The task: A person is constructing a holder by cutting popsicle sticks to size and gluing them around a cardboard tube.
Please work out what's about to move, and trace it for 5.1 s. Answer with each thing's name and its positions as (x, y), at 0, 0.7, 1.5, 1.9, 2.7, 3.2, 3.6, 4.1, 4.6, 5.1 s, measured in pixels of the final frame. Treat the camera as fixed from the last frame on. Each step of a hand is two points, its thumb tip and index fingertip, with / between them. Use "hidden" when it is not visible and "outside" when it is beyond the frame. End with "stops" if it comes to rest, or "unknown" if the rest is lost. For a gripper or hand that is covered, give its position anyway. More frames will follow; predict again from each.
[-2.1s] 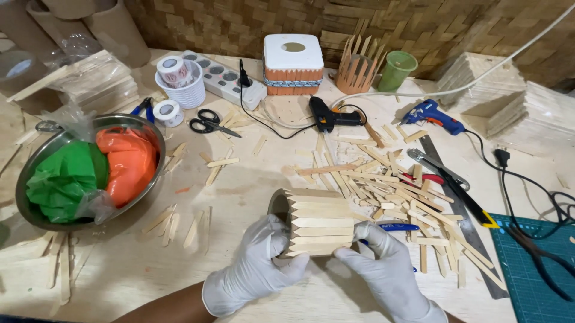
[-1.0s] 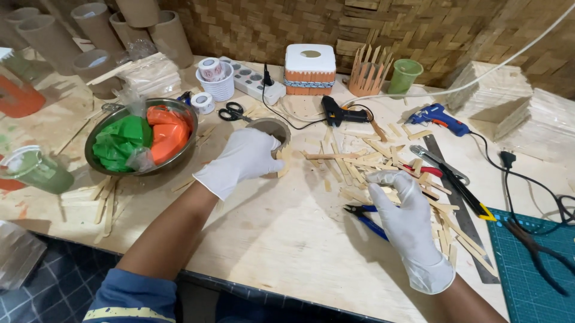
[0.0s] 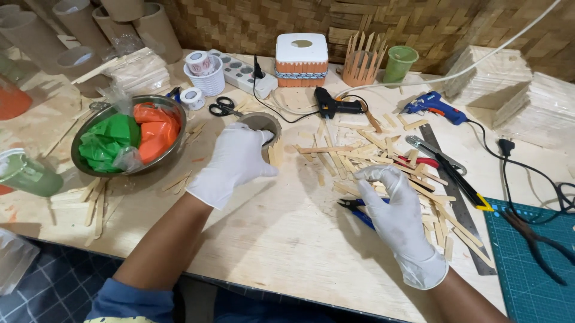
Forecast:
wooden popsicle stick: hidden hidden hidden hidden hidden hidden (359, 156) (361, 150) (336, 163) (325, 167)
left hand: (274, 174)/(270, 136) (272, 144)/(268, 131) (198, 97)/(185, 75) (207, 100)/(201, 82) (274, 147)/(279, 132) (319, 202)/(332, 192) (317, 179)/(326, 163) (313, 177)/(324, 169) (312, 167)/(311, 154) (311, 161)/(318, 162)

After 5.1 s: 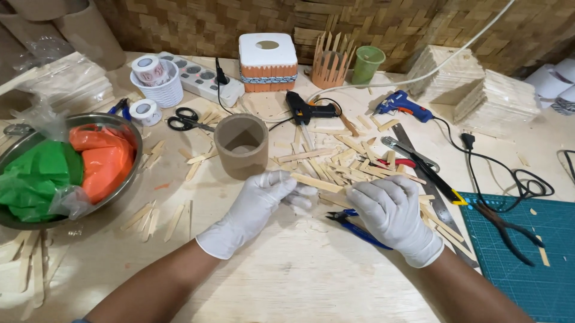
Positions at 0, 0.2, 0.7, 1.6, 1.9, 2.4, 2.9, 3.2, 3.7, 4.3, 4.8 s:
wooden popsicle stick: (318, 183) (324, 186) (319, 178) (327, 180) (324, 181) (320, 180) (313, 184) (307, 187) (313, 193) (316, 185) (319, 191)
left hand: (303, 179)/(309, 179) (306, 183)/(308, 184) (290, 176)/(297, 175) (302, 196)/(302, 176) (289, 181)/(294, 176) (283, 177)/(285, 172) (281, 179)/(283, 172) (275, 178)/(276, 176) (280, 180)/(283, 176) (288, 180)/(290, 176) (286, 181)/(292, 177)
right hand: (352, 200)/(350, 193) (351, 201)/(356, 187) (347, 192)/(352, 189) (361, 184)/(358, 191) (355, 185)/(354, 193) (350, 190)/(349, 172) (341, 193)/(344, 187) (336, 197)/(343, 195) (341, 212)/(350, 203) (403, 167)/(411, 173) (402, 151)/(421, 150)

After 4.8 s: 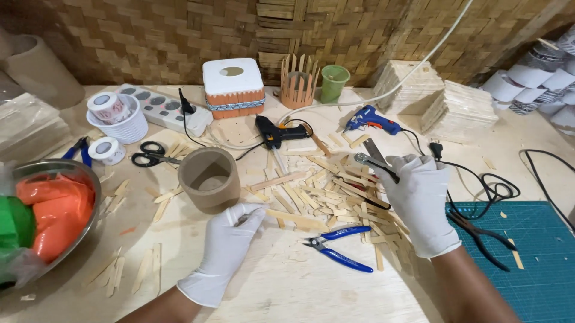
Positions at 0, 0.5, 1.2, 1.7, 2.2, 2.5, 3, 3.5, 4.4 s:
wooden popsicle stick: (295, 219) (290, 214) (293, 219) (311, 233) (298, 228) (298, 228) (303, 216) (295, 221) (314, 229)
left hand: (261, 212)/(267, 207) (260, 212)/(260, 206) (263, 217)/(263, 210) (257, 224)/(277, 221) (267, 219)/(272, 228) (270, 220)/(273, 232) (248, 211)/(265, 223) (267, 222)/(268, 220) (258, 214)/(266, 220)
right hand: (374, 169)/(392, 167) (316, 157)/(322, 151) (338, 217)/(337, 213) (375, 234)/(362, 228) (346, 231)/(352, 210) (325, 234)/(326, 227) (333, 224)/(334, 236) (325, 234)/(328, 247) (329, 232)/(333, 230)

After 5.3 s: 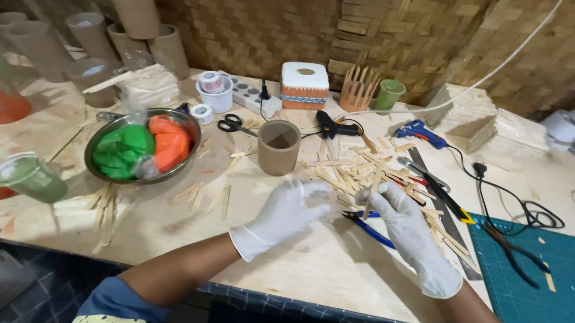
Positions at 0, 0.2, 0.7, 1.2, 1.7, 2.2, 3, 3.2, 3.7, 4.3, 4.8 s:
cardboard tube partly covered with pointed sticks: (279, 147) (286, 139) (309, 153) (340, 199) (330, 205) (328, 203) (328, 205) (329, 206) (328, 207) (327, 210) (298, 172)
wooden popsicle stick: (372, 193) (373, 188) (363, 213) (340, 212) (330, 216) (329, 214) (325, 217) (324, 217) (324, 217) (325, 219) (307, 180)
left hand: (329, 204)/(330, 185) (302, 163)/(292, 135) (317, 172)/(313, 162) (336, 226)/(341, 207) (324, 223)/(326, 215) (323, 212)/(328, 204) (325, 217)/(328, 206) (324, 221)/(329, 205) (325, 218)/(328, 209) (325, 214)/(327, 210) (299, 178)/(296, 169)
right hand: (362, 194)/(360, 194) (378, 199)/(368, 199) (368, 228)/(359, 217) (360, 225)/(367, 225) (352, 226)/(359, 225) (349, 230)/(355, 229) (347, 232)/(355, 229) (345, 230)/(352, 231) (344, 231)/(353, 233) (347, 233)/(355, 234) (360, 213)/(363, 206)

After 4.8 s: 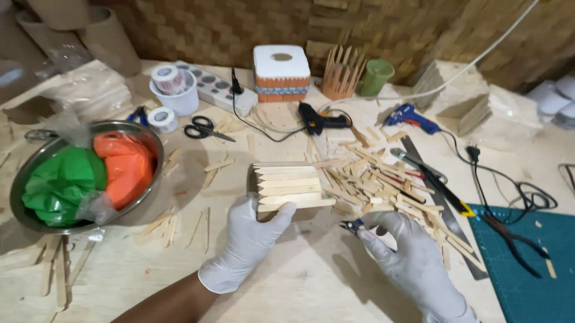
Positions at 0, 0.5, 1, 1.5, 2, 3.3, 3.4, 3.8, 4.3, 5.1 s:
cardboard tube partly covered with pointed sticks: (285, 188) (269, 177) (274, 185) (273, 189) (264, 200) (277, 207) (277, 208) (279, 210) (281, 212) (284, 214)
wooden popsicle stick: (298, 205) (283, 189) (283, 192) (284, 195) (279, 205) (292, 233) (291, 232) (293, 233) stops
blue-handled flush cutters: (357, 227) (357, 227) (365, 231) (374, 243) (341, 244) (334, 249) (333, 249) (334, 250) (334, 254) (337, 262)
left hand: (290, 205)/(284, 192) (275, 189)/(266, 178) (273, 192)/(271, 184) (274, 196)/(271, 184) (276, 192)/(266, 205) (282, 235)/(278, 214) (281, 234)/(278, 212) (283, 234)/(279, 211) (284, 234)/(284, 214) (286, 234)/(286, 216)
right hand: (362, 235)/(363, 222) (378, 256)/(393, 209) (376, 249)/(380, 202) (381, 250)/(392, 220) (362, 228)/(340, 216) (333, 266)/(320, 239) (332, 266)/(319, 239) (332, 265)/(319, 244) (330, 266)/(324, 255) (329, 263)/(325, 261)

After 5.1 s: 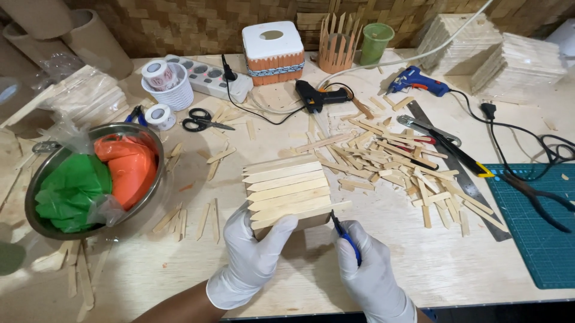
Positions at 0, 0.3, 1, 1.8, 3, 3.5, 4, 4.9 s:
cardboard tube partly covered with pointed sticks: (287, 195) (291, 179) (256, 151) (254, 162) stops
wooden popsicle stick: (302, 214) (333, 192) (345, 140) (340, 192) (324, 184) (336, 192) (332, 186) (326, 184)
blue-handled flush cutters: (346, 237) (366, 216) (384, 160) (370, 201) (373, 198) (369, 208) (363, 207) (372, 203)
left hand: (291, 215)/(289, 196) (303, 207)/(291, 190) (286, 171)/(268, 148) (340, 199)/(333, 190) (322, 188)/(332, 196) (328, 201)/(333, 209) (324, 194)/(328, 212) (315, 187)/(331, 201)
right hand: (341, 239)/(337, 238) (367, 228)/(354, 229) (385, 170)/(380, 166) (369, 211)/(367, 189) (367, 206)/(367, 182) (359, 219)/(357, 193) (358, 218)/(354, 192) (367, 211)/(365, 190)

